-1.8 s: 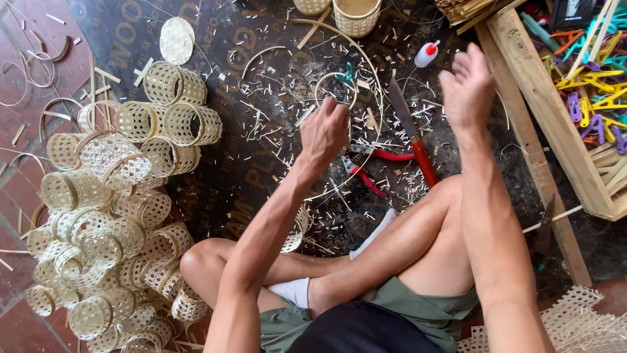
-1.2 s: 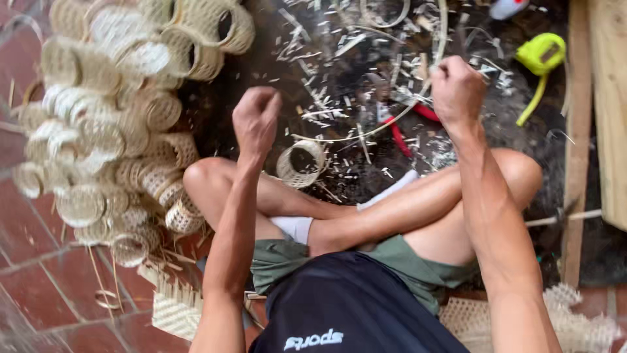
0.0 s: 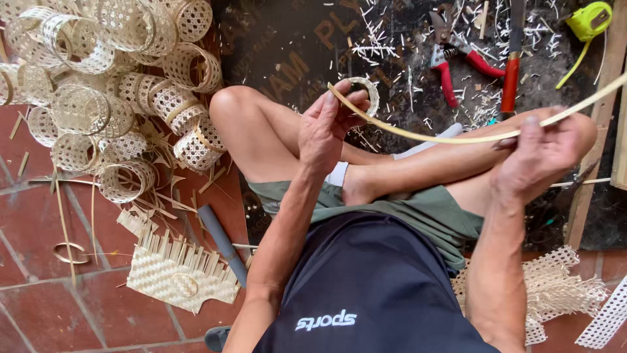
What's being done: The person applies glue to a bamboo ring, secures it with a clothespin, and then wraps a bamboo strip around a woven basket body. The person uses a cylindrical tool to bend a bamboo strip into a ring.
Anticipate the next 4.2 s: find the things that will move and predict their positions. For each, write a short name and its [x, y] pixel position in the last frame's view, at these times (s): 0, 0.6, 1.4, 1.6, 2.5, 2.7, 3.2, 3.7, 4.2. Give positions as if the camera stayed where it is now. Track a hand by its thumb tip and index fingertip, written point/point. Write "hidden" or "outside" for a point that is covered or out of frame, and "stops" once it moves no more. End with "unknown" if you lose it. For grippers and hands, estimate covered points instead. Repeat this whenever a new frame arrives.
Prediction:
long bamboo strip: [470, 140] [418, 216] [472, 252] [425, 241] [434, 196] [424, 187] [438, 70] [335, 153] [347, 141]
left hand: [328, 99]/[345, 88] [280, 131]/[289, 117] [303, 119]/[314, 125] [271, 104]/[279, 107] [263, 143]/[272, 136] [170, 158]/[182, 148] [427, 198]/[429, 193] [309, 127]/[293, 103] [318, 105]/[303, 76]
right hand: [531, 123]/[546, 114] [528, 103]/[539, 85] [610, 156]/[614, 137] [569, 138]/[574, 120] [528, 71]/[535, 57] [605, 28]/[625, 9] [419, 211]/[435, 193] [463, 165]/[448, 168] [393, 98]/[394, 78]

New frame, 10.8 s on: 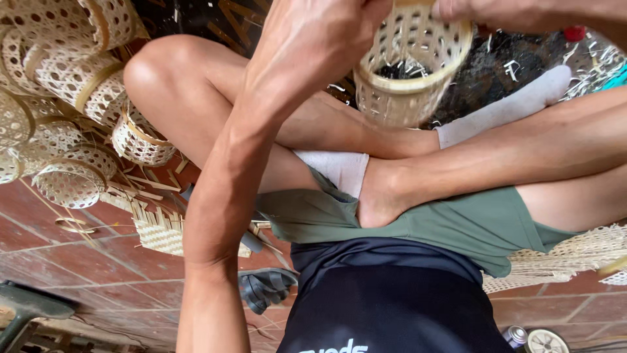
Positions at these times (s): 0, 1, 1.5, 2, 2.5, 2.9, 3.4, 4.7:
long bamboo strip: hidden [580, 92] outside outside outside outside outside [392, 1]
woven cylindrical basket body: [409, 67] [399, 50] [408, 92] [377, 43] [394, 34] [390, 9] stops
red-handled pruning shears: hidden hidden outside outside outside outside [476, 49] [472, 35]
left hand: [376, 1]/[367, 7] outside outside outside [266, 9]/outside outside outside outside
right hand: [442, 29]/[448, 30] outside [426, 16]/outside outside [364, 7]/outside outside [460, 80]/[464, 22] [456, 86]/[465, 26]

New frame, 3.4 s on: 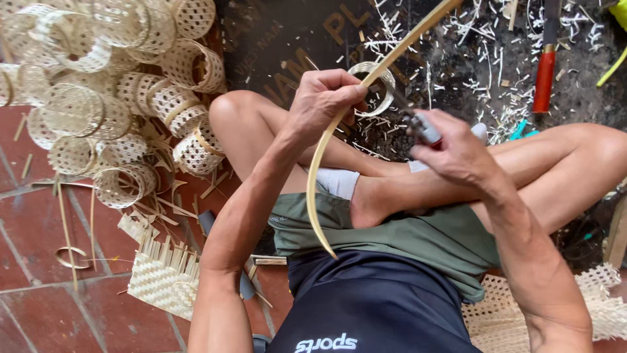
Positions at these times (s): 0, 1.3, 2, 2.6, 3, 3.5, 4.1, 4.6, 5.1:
long bamboo strip: [358, 90] [370, 98] [364, 115] [392, 173] [416, 178] [429, 153] [483, 115] [475, 109] [507, 88]
woven cylindrical basket body: [371, 89] [371, 89] [371, 89] [371, 89] [371, 89] [371, 89] [366, 63] [371, 70] [371, 70]
red-handled pruning shears: [416, 120] [415, 117] [438, 65] stops
left hand: [361, 87]/[364, 94] [389, 82]/[385, 94] [308, 34]/[314, 37] [321, 144]/[317, 138] [350, 172]/[352, 152] [328, 114]/[342, 95] [335, 82]/[332, 79] [341, 70]/[360, 61] outside
right hand: [416, 148]/[414, 117] [414, 150]/[413, 117] [402, 115]/[415, 72] [439, 168]/[416, 151] [407, 184]/[401, 178] [408, 105]/[405, 103] outside/[471, 28] [471, 62]/[470, 54] [507, 16]/[474, 37]

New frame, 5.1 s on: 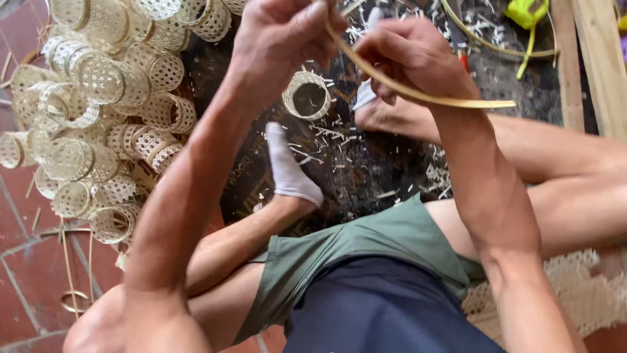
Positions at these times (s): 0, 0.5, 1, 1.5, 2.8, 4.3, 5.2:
long bamboo strip: [402, 88] [318, 94] [318, 105] [344, 143] [326, 111] [386, 88] [342, 80]
woven cylindrical basket body: [307, 95] [307, 95] [307, 95] [307, 95] [307, 95] [329, 104] [331, 109]
left hand: [310, 5]/[326, 5] [235, 111]/[240, 103] [238, 120]/[242, 110] [268, 151]/[271, 141] [232, 147]/[254, 144] [317, 118]/[313, 117] [318, 132]/[310, 119]
right hand: [385, 37]/[369, 55] [360, 122]/[362, 112] [407, 148]/[411, 150] [419, 104]/[411, 96] [427, 31]/[428, 20] [413, 91]/[407, 86] [340, 127]/[337, 128]

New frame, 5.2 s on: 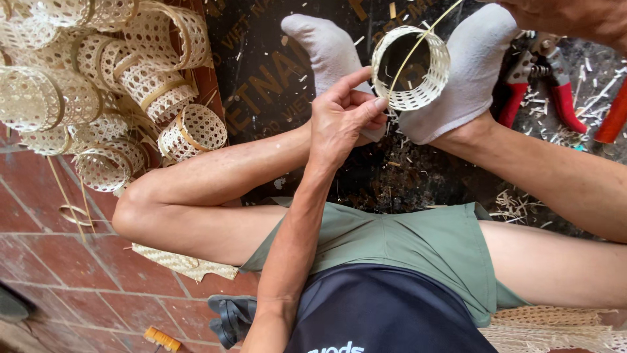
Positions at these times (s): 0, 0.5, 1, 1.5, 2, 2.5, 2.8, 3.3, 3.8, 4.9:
long bamboo strip: [441, 18] [469, 22] [485, 42] [469, 24] [461, 27] [460, 64] [454, 72] [452, 57] [461, 70] [469, 49]
woven cylindrical basket body: [409, 68] [412, 72] [409, 63] [412, 73] [410, 70] [412, 75] [412, 78] [414, 74] [418, 71] [425, 56]
purple clothespin: hidden hidden hidden hidden hidden hidden hidden outside outside [410, 20]
left hand: [381, 100]/[372, 69] [378, 63]/[371, 34] [383, 56]/[376, 28] [382, 70]/[384, 59] [382, 62]/[380, 61] [388, 55]/[374, 66] [385, 62]/[384, 54] [382, 80]/[396, 41] [384, 73]/[396, 36] [388, 67]/[394, 24]
right hand: [411, 93]/[405, 92] [434, 80]/[427, 74] [523, 58]/[522, 53] [515, 23]/[502, 22] [495, 38]/[482, 34] [461, 67]/[457, 67] [454, 79]/[450, 71] [445, 46]/[447, 50] outside [583, 19]/outside

